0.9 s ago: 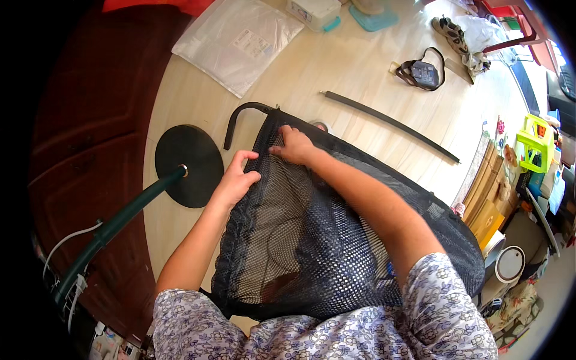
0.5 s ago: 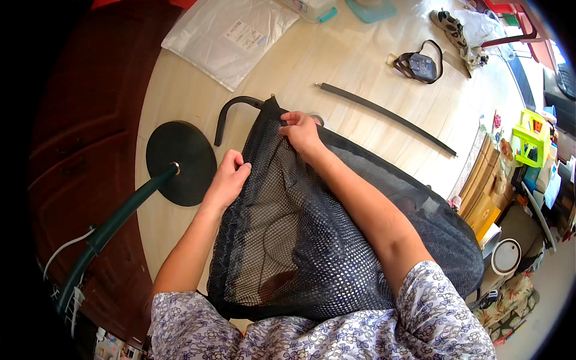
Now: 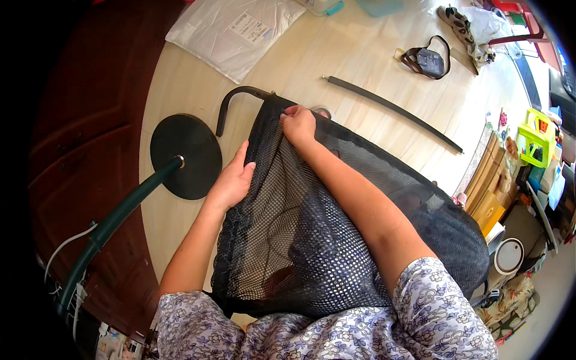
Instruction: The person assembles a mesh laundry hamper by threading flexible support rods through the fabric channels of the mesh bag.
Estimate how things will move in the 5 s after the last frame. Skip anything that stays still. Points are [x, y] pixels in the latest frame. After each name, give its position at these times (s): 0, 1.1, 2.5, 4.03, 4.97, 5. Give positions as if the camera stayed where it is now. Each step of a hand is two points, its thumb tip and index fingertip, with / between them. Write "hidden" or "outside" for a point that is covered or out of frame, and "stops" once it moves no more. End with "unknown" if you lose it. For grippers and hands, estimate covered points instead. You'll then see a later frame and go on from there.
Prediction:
black mesh bag with support rods: [328, 216] [323, 217] [321, 220] [365, 211] [359, 323] [359, 324]
left hand: [253, 165]/[245, 143] [241, 184]/[241, 152] [240, 169]/[235, 169] [255, 167]/[262, 134] [308, 330]/[309, 306] [309, 331]/[311, 308]
right hand: [283, 116]/[289, 114] [268, 105]/[272, 88] [258, 129]/[274, 124] [414, 131]/[425, 128] [410, 308]/[430, 292] [410, 307]/[432, 290]

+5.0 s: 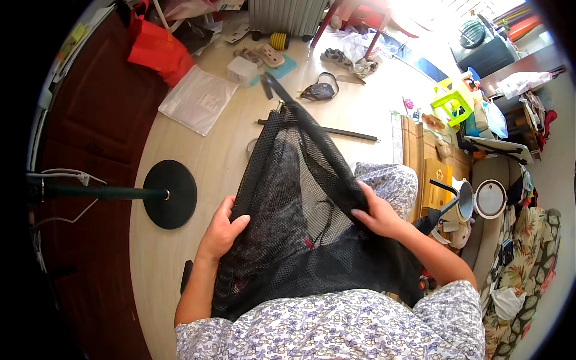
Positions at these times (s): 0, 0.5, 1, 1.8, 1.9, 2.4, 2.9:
black mesh bag with support rods: [304, 229] [287, 230] [275, 215] [258, 213] [258, 210] [259, 209] [261, 206]
left hand: [247, 217]/[246, 198] [236, 230]/[232, 202] [226, 226]/[220, 200] [201, 206]/[208, 193] [206, 208]/[207, 193] [212, 212]/[207, 201] [207, 207]/[200, 187]
right hand: [355, 213]/[361, 186] [331, 234]/[326, 198] [247, 99]/[244, 107] [233, 109]/[242, 104] [236, 105]/[245, 101] [238, 110]/[243, 106] [237, 114]/[229, 105]

